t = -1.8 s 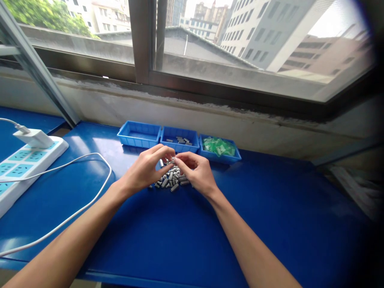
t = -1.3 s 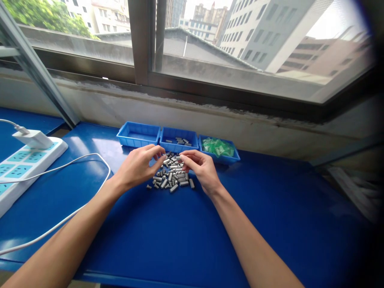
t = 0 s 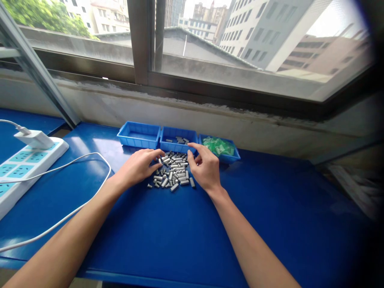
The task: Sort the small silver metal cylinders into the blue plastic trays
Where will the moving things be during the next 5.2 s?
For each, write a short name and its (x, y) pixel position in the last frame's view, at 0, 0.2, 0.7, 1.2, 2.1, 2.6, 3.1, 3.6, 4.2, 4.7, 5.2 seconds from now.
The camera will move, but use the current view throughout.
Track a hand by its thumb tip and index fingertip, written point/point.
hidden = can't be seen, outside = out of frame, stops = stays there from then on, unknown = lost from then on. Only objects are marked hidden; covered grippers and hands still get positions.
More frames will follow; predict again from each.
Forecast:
small silver metal cylinder: hidden hidden hidden (157, 156) (177, 152) (189, 142) hidden hidden hidden hidden hidden
small silver metal cylinder: hidden hidden hidden hidden hidden hidden hidden hidden (159, 158) (164, 151) (174, 157)
left hand: (162, 164)/(165, 157) (159, 160)/(164, 149) (164, 163)/(160, 164) (156, 160)/(162, 157) (168, 155)/(166, 154) (164, 165)/(167, 162) (165, 164)/(168, 161) (162, 162)/(161, 160) (161, 160)/(163, 159) (166, 154)/(164, 154) (177, 164)/(171, 155)
right hand: (191, 152)/(187, 146) (187, 155)/(182, 148) (183, 157)/(178, 152) (181, 159)/(176, 154) (179, 154)/(180, 151) (192, 144)/(191, 142) (194, 146)/(196, 140) (193, 147)/(195, 143) (191, 149)/(191, 145) (190, 150)/(189, 146) (179, 156)/(177, 157)

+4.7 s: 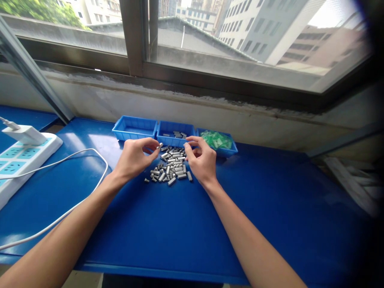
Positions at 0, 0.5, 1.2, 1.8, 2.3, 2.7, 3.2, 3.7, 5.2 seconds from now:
small silver metal cylinder: (160, 146) (169, 151) (188, 137) hidden hidden hidden hidden hidden hidden
small silver metal cylinder: hidden hidden hidden hidden hidden (161, 152) (167, 146) (169, 151) hidden
left hand: (162, 149)/(160, 149) (172, 158)/(167, 149) (161, 160)/(166, 158) (161, 161)/(161, 160) (159, 158)/(162, 158) (160, 155)/(163, 154) (166, 148)/(163, 146) (168, 151)/(166, 150) (165, 167)/(170, 166)
right hand: (186, 144)/(186, 141) (174, 150)/(173, 151) (189, 136)/(191, 136) (191, 138)/(191, 135) (186, 143)/(185, 141) (184, 145)/(182, 142) (178, 148)/(176, 144) (171, 154)/(171, 151) (186, 142)/(182, 139)

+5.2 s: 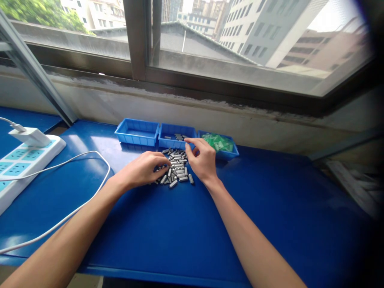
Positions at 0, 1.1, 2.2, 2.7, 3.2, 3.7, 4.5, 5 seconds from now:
small silver metal cylinder: hidden hidden hidden hidden (165, 168) (170, 158) (188, 141) hidden
left hand: (167, 169)/(173, 168) (160, 168)/(161, 169) (165, 162)/(165, 164) (165, 173)/(168, 171) (161, 171)/(169, 168) (167, 160)/(167, 155) (163, 183)/(165, 178) (161, 169)/(166, 167)
right hand: (189, 145)/(184, 141) (177, 163)/(173, 161) (175, 163)/(172, 161) (175, 163)/(172, 161) (175, 163)/(172, 161) (175, 160)/(172, 155) (191, 140)/(190, 139) (191, 146)/(189, 145)

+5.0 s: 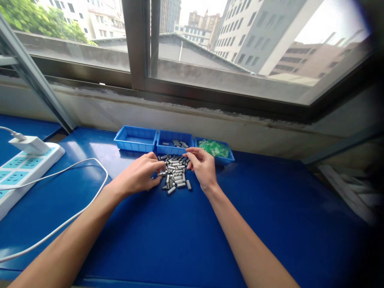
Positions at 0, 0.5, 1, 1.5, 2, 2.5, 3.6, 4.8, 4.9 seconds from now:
small silver metal cylinder: (162, 174) (170, 161) (169, 164) (182, 145) hidden hidden hidden hidden hidden
small silver metal cylinder: hidden hidden hidden hidden hidden hidden (174, 171) (171, 160) (168, 158)
left hand: (159, 175)/(164, 173) (167, 164)/(166, 163) (167, 165)/(167, 162) (166, 166)/(153, 180) (172, 168)/(168, 183) (174, 174)/(171, 183) (160, 162)/(158, 168) (171, 164)/(171, 161) (167, 160)/(168, 158)
right hand: (188, 152)/(186, 151) (175, 162)/(172, 159) (171, 166)/(169, 161) (183, 146)/(184, 140) (187, 154)/(185, 150) (184, 156)/(182, 154) (176, 173)/(172, 172) (175, 160)/(175, 159) (175, 159)/(175, 159)

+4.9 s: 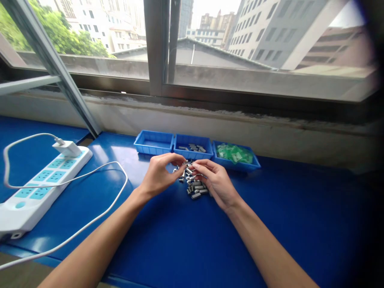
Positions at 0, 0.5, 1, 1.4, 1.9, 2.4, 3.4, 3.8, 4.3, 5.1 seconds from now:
small silver metal cylinder: (187, 162) (161, 146) hidden hidden hidden hidden hidden hidden hidden hidden
small silver metal cylinder: hidden hidden hidden (177, 171) (182, 160) (163, 142) (157, 143) hidden hidden hidden
small silver metal cylinder: hidden hidden hidden hidden hidden hidden (184, 176) (189, 166) (189, 166) hidden
left hand: (185, 165)/(186, 162) (163, 146)/(166, 145) (169, 153)/(173, 150) (173, 175)/(178, 175) (183, 159)/(181, 161) (165, 143)/(162, 146) (176, 164)/(177, 166) (182, 164)/(184, 165) (188, 169)/(192, 166) (175, 165)/(177, 165)
right hand: (194, 164)/(193, 164) (191, 167)/(190, 169) (192, 174)/(187, 170) (190, 175)/(184, 172) (190, 174)/(184, 170) (190, 173)/(186, 169) (186, 179)/(181, 175) (192, 166)/(194, 163) (192, 167)/(195, 162) (194, 165)/(194, 166)

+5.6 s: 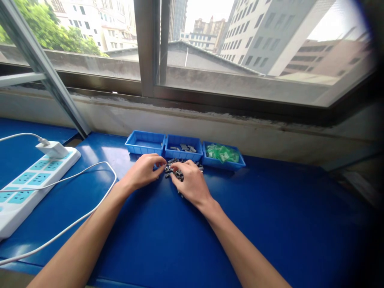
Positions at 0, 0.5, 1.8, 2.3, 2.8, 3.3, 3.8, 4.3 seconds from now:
small silver metal cylinder: hidden hidden (159, 176) (162, 172) (179, 160) (177, 162) hidden hidden
left hand: (165, 166)/(168, 168) (171, 163)/(175, 160) (151, 148)/(155, 146) (157, 153)/(161, 150) (177, 163)/(182, 154) (180, 164)/(183, 161) (148, 142)/(152, 137) (164, 157)/(170, 155)
right hand: (173, 174)/(169, 170) (179, 160)/(183, 158) (160, 179)/(157, 174) (162, 175)/(160, 170) (187, 157)/(194, 158) (179, 162)/(187, 158) (181, 174)/(179, 174) (180, 178)/(177, 179)

